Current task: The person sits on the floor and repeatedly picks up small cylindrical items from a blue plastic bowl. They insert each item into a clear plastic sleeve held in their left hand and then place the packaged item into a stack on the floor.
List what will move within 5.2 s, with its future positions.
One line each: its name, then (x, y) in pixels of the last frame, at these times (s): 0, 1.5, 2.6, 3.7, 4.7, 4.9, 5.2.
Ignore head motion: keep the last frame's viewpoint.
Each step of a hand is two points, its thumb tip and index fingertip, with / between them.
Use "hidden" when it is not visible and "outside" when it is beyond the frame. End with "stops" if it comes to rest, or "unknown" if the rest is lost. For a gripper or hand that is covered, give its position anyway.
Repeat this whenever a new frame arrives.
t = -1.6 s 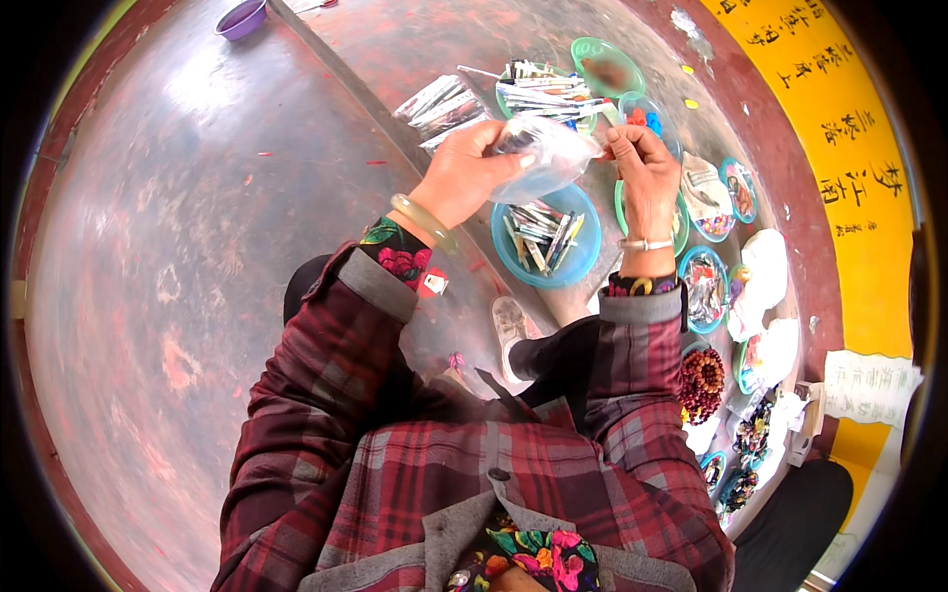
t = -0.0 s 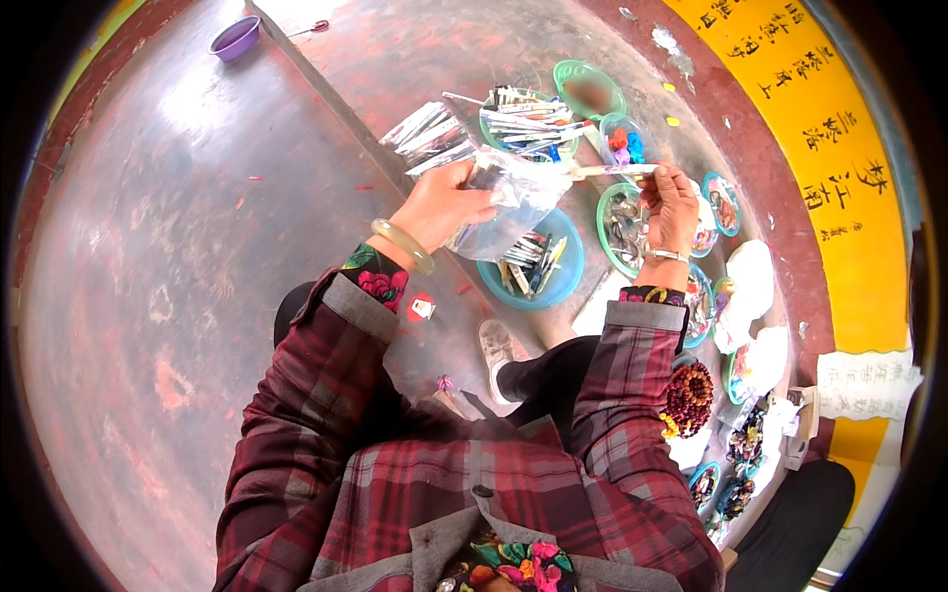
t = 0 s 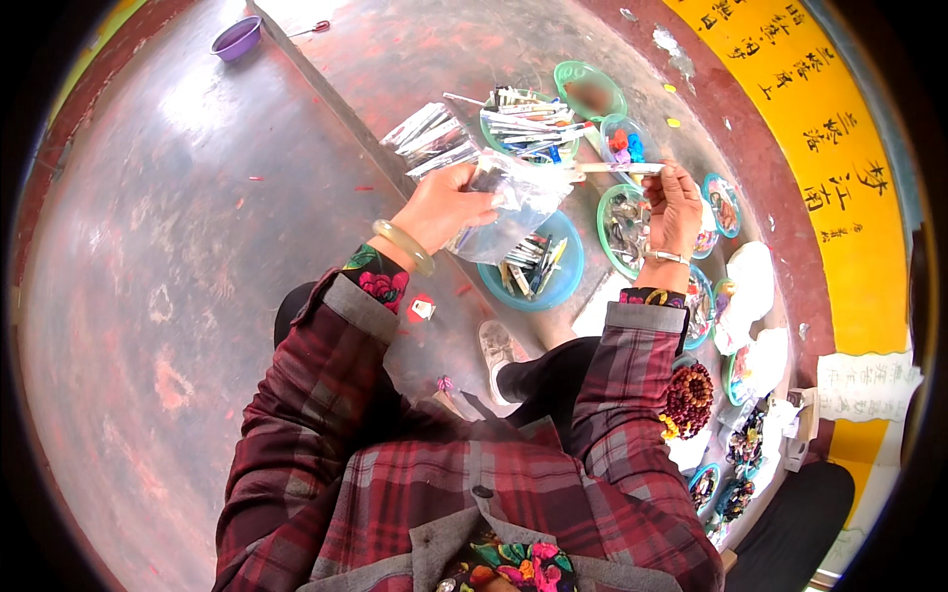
clear zip bag: (511, 204) (513, 229) (509, 236) (529, 190) (507, 173) (486, 160) (500, 170)
cream white pen: (618, 169) (534, 198) (508, 242) (535, 212) hidden hidden hidden
left hand: (498, 197)/(502, 183) (508, 215)/(513, 203) (513, 229)/(518, 209) (509, 186)/(521, 161) (495, 172)/(497, 150) (478, 158)/(480, 137) (489, 175)/(493, 154)
right hand: (665, 169)/(660, 162) (562, 181)/(560, 175) (536, 203)/(532, 203) (578, 160)/(577, 157) (606, 153)/(601, 156) (584, 189)/(581, 194) (543, 238)/(557, 238)

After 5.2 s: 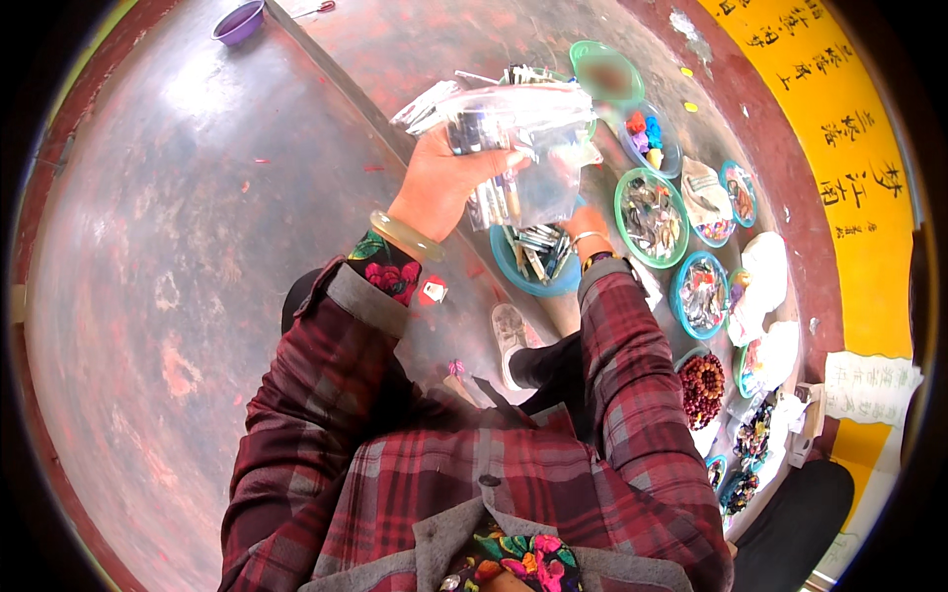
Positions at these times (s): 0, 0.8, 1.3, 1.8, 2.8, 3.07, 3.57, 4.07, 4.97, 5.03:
clear zip bag: (521, 151) (525, 172) (564, 224) (557, 251) (540, 235) (536, 236) (538, 236) (533, 229) (537, 169) (536, 168)
dark blue pen: hidden (628, 165) (575, 146) (544, 223) (609, 174) (606, 180) (571, 215) (536, 247) (550, 183) (549, 183)
left hand: (510, 156)/(515, 134) (520, 169)/(521, 144) (550, 223)/(566, 181) (542, 256)/(555, 236) (541, 230)/(549, 204) (531, 234)/(542, 208) (543, 226)/(554, 203) (544, 214)/(553, 190) (515, 149)/(528, 137) (514, 146)/(533, 139)
right hand: (560, 220)/(574, 221) (661, 156)/(654, 147) (620, 156)/(618, 147) (566, 181)/(552, 154) (648, 149)/(641, 133) (642, 154)/(635, 139) (618, 165)/(611, 153) (572, 188)/(571, 179) (581, 154)/(580, 158) (582, 153)/(581, 157)

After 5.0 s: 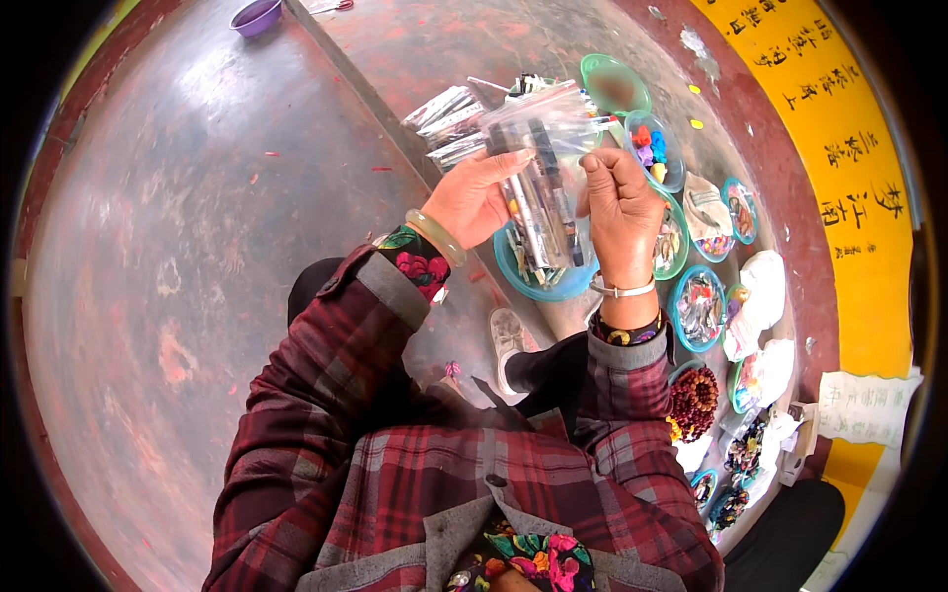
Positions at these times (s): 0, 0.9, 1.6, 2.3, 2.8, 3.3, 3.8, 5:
clear zip bag: (542, 173) (526, 165) (513, 150) (512, 160) (536, 217) (541, 223) stops
dark blue pen: (554, 188) (536, 177) (511, 160) hidden hidden hidden hidden hidden
white pen: hidden hidden hidden (608, 171) (689, 166) (654, 167) (618, 170) (565, 218)
left hand: (522, 151)/(540, 146) (526, 160)/(536, 136) (508, 147)/(505, 122) (511, 155)/(514, 131) (531, 214)/(536, 187) (537, 219)/(541, 196) (536, 216)/(545, 193) (544, 212)/(555, 190)
right hand: (586, 160)/(585, 164) (578, 161)/(577, 164) (576, 236)/(569, 232) (606, 205)/(614, 186) (696, 165)/(689, 146) (663, 161)/(702, 136) (630, 163)/(654, 129) (611, 170)/(613, 161)

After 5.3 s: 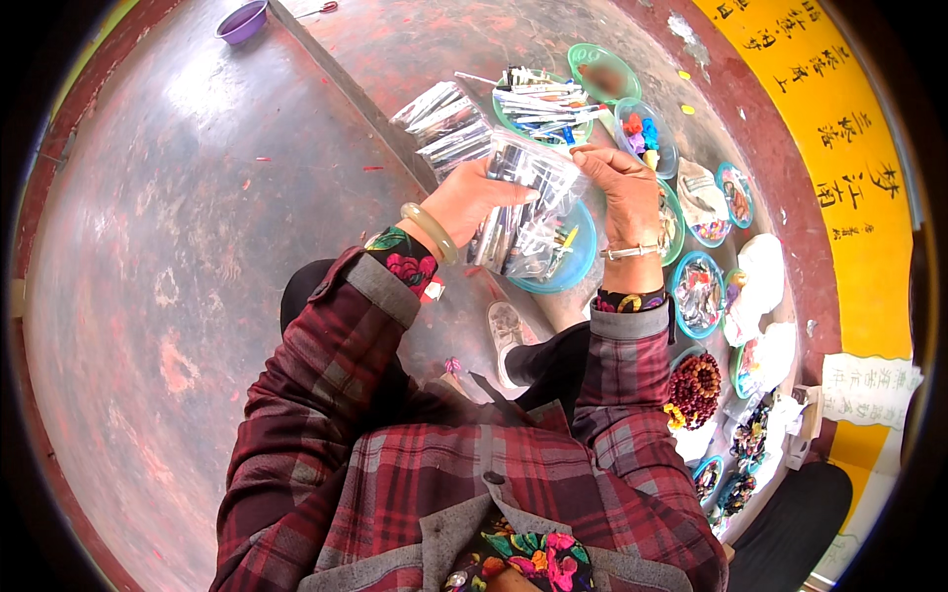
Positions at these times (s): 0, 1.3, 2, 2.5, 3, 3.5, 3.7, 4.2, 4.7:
clear zip bag: (527, 204) (530, 180) (522, 172) (513, 152) (511, 155) (512, 158) (519, 182) (539, 231) (534, 227)
dark blue pen: hidden (532, 192) (525, 184) (510, 169) (507, 170) (507, 171) (516, 189) hidden hidden
white pen: (530, 219) (546, 194) (539, 185) (523, 168) (519, 170) (520, 171) (528, 191) hidden hidden
yellow and white pen: (563, 249) hidden hidden hidden hidden hidden (647, 175) (643, 158) (631, 158)
left hand: (534, 192)/(542, 172) (518, 165)/(530, 139) (516, 161)/(524, 134) (491, 138)/(505, 118) (491, 136)/(503, 116) (498, 145)/(506, 121) (514, 161)/(522, 137) (538, 222)/(552, 193) (534, 217)/(546, 191)
right hand: (580, 159)/(577, 155) (576, 149)/(577, 145) (548, 171)/(547, 157) (576, 204)/(572, 200) (556, 260)/(556, 260) (575, 213)/(574, 201) (660, 165)/(676, 142) (689, 151)/(700, 118) (666, 146)/(673, 114)

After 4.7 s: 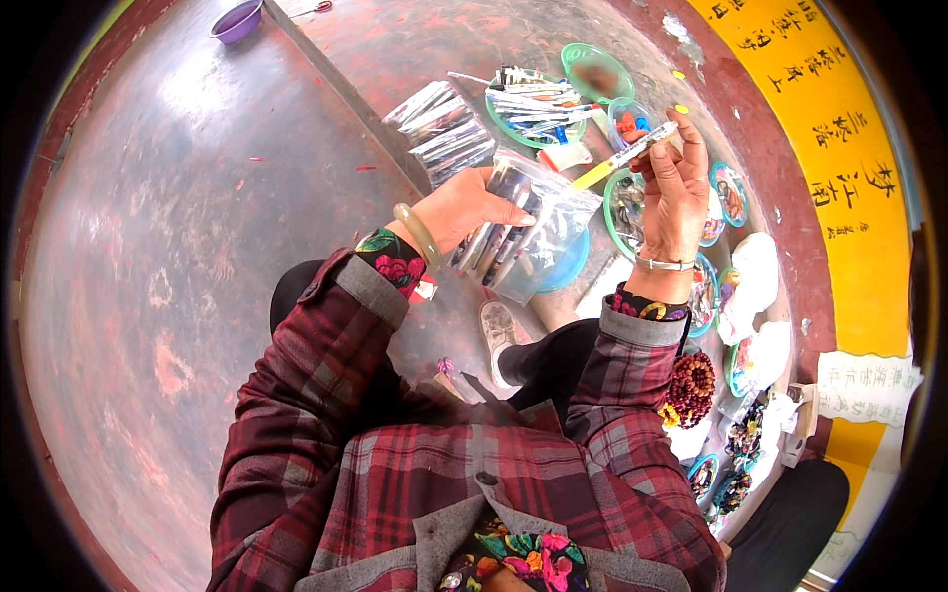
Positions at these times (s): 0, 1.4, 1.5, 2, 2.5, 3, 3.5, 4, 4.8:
clear zip bag: (526, 226) (526, 199) (521, 189) (520, 184) (514, 182) (498, 158) (502, 155) (490, 144) (472, 141)
yellow and white pen: (624, 157) (553, 210) (548, 201) (545, 201) (543, 198) (534, 171) (535, 175) (518, 159) (500, 154)
left hand: (526, 217)/(538, 190) (520, 185)/(537, 158) (514, 174)/(530, 146) (510, 166)/(525, 139) (508, 163)/(518, 138) (489, 140)/(499, 119) (480, 137)/(502, 115) (451, 113)/(480, 104) (439, 115)/(466, 102)
right hand: (658, 144)/(665, 113) (589, 144)/(575, 142) (598, 144)/(577, 139) (568, 150)/(573, 152) (555, 147)/(558, 158) (547, 163)/(549, 164) (552, 153)/(555, 153) (562, 142)/(553, 151) (516, 237)/(513, 235)

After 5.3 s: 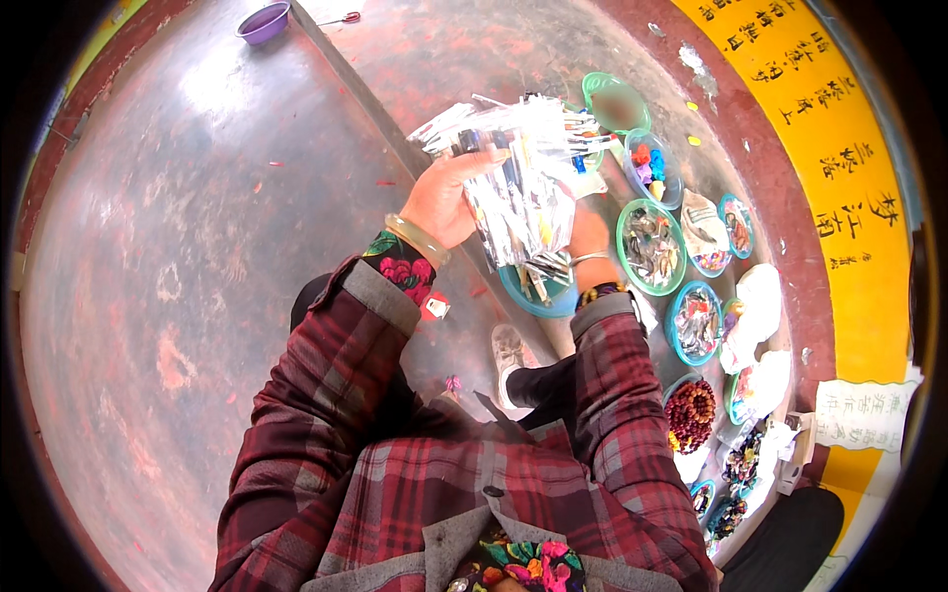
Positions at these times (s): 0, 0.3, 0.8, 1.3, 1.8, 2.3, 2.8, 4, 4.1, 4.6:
clear zip bag: (517, 182) (535, 226) (550, 294) (549, 285) (550, 278) (547, 265) (542, 265) (548, 232) (543, 231) (498, 173)
yellow and white pen: (538, 198) (548, 243) (555, 314) (553, 303) (557, 296) (557, 284) (552, 283) (571, 245) (568, 245) (521, 186)
pale mint pen: hidden (652, 205) (632, 214) (623, 224) (610, 234) (586, 250) (574, 257) (582, 240) (579, 240) (534, 181)
left hand: (493, 154)/(516, 140) (523, 193)/(547, 185) (555, 271)/(569, 268) (554, 259)/(565, 256) (553, 249)/(568, 249) (546, 240)/(560, 243) (551, 242)/(565, 240) (546, 206)/(561, 192) (541, 203)/(556, 191) (483, 138)/(500, 132)
right hand: (555, 215)/(560, 209) (697, 190)/(697, 180) (686, 181)/(680, 170) (671, 180)/(663, 171) (642, 187)/(637, 179) (608, 198)/(606, 196) (598, 205)/(605, 211) (615, 183)/(609, 190) (613, 179)/(606, 187) (554, 229)/(557, 227)

